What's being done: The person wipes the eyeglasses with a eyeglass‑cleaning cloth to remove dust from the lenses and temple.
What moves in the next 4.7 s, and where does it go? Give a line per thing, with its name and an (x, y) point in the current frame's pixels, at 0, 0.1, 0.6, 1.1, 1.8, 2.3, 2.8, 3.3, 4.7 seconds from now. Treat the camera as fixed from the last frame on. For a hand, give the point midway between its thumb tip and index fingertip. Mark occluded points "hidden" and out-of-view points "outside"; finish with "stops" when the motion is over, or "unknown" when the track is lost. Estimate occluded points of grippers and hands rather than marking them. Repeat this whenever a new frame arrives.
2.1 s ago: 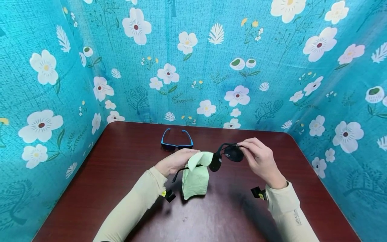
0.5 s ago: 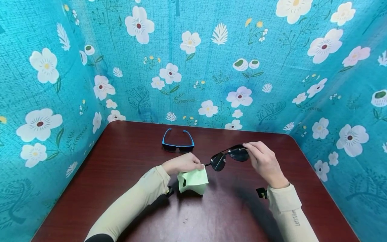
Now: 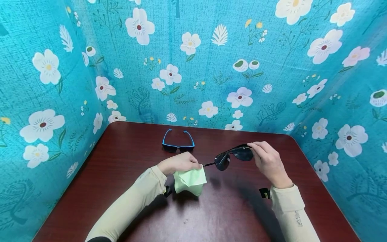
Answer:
light green cleaning cloth: (190, 180) (189, 180) (190, 179) (192, 181) (199, 181) (194, 182) (192, 172) (185, 152) (200, 148)
black aviator sunglasses: (233, 157) (234, 156) (238, 153) (236, 156) (228, 158) (234, 158) (236, 152) (239, 152) (221, 149)
left hand: (199, 169) (198, 169) (197, 166) (200, 168) (210, 170) (202, 169) (198, 158) (186, 140) (201, 150)
right hand: (253, 148) (254, 147) (259, 146) (255, 150) (246, 152) (254, 150) (258, 146) (261, 145) (247, 147)

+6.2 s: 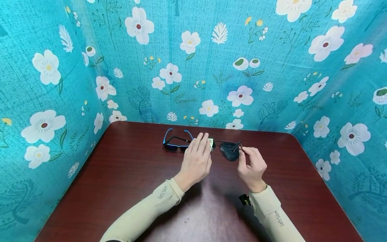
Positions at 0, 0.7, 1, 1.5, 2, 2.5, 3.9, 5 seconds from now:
light green cleaning cloth: (210, 144) (213, 146) (188, 153) (213, 146) (214, 143) (215, 145) (217, 141) (216, 149)
black aviator sunglasses: (220, 148) (222, 147) (221, 147) (227, 145) (224, 145) (229, 145) (225, 144) (233, 145)
left hand: (213, 148) (213, 149) (215, 152) (214, 154) (215, 151) (215, 154) (218, 149) (215, 156)
right hand: (244, 149) (249, 146) (248, 146) (255, 145) (252, 145) (258, 145) (253, 144) (262, 144)

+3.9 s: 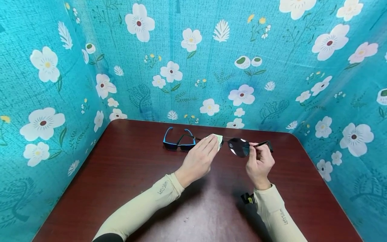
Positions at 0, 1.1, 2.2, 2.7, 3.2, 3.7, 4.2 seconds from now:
light green cleaning cloth: (218, 141) (217, 148) (225, 148) (226, 150) (224, 147) (229, 150) (227, 146)
black aviator sunglasses: (226, 144) (234, 144) (217, 148) stops
left hand: (219, 149) (216, 156) (225, 154) (228, 159) (228, 156) (233, 161) (233, 157)
right hand: (254, 144) (263, 144) (242, 147) (245, 148) stops

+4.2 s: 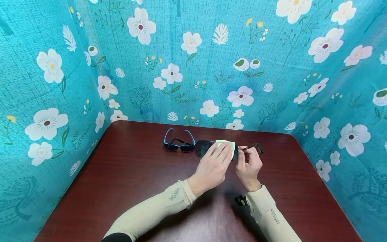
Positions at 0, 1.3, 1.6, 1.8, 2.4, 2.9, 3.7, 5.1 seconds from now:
light green cleaning cloth: (227, 146) (228, 148) (226, 146) (227, 144) (222, 170) (188, 152) (178, 147) (168, 150)
black aviator sunglasses: (217, 148) (217, 147) (216, 147) (216, 147) (224, 145) (231, 145) (259, 145) (268, 148)
left hand: (232, 156) (235, 160) (233, 157) (234, 156) (220, 171) (188, 154) (179, 149) (170, 144)
right hand: (244, 148) (244, 147) (243, 148) (243, 148) (251, 146) (257, 143) (272, 143) (269, 154)

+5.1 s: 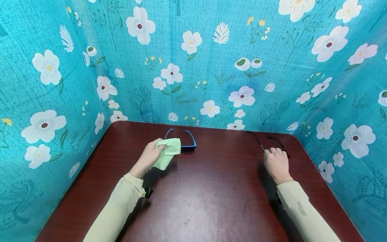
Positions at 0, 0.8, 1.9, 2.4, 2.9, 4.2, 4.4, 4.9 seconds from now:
light green cleaning cloth: (167, 151) (166, 150) (161, 146) (159, 147) (158, 149) (159, 151) stops
blue-framed sunglasses: (181, 147) (181, 147) (181, 147) (181, 147) (181, 147) (194, 151) (195, 151) (197, 153)
left hand: (170, 145) (170, 141) (164, 136) (161, 137) (161, 138) (162, 141) stops
right hand: (271, 155) (261, 153) (233, 150) (207, 148) (198, 143) (211, 148) (212, 149) (216, 153)

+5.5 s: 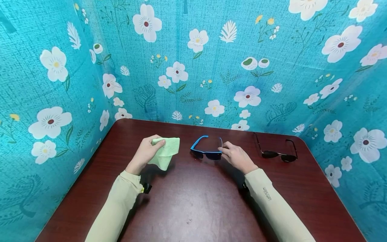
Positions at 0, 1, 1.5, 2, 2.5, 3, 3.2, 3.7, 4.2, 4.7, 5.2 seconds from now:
light green cleaning cloth: (165, 151) (171, 145) (187, 138) (200, 138) (202, 140) (199, 136) (203, 142) (195, 137) (198, 138) (201, 141) (203, 144)
blue-framed sunglasses: (205, 154) (213, 145) (215, 147) (214, 148) (217, 147) (219, 143) (216, 147) (216, 144) (217, 146) stops
left hand: (168, 142) (172, 137) (188, 131) (206, 141) (216, 148) (206, 145) (212, 149) (201, 145) (207, 146) (206, 149) (214, 154)
right hand: (223, 152) (232, 149) (233, 153) (233, 155) (234, 156) (237, 155) (234, 156) (236, 150) (237, 151) (240, 152) (237, 150)

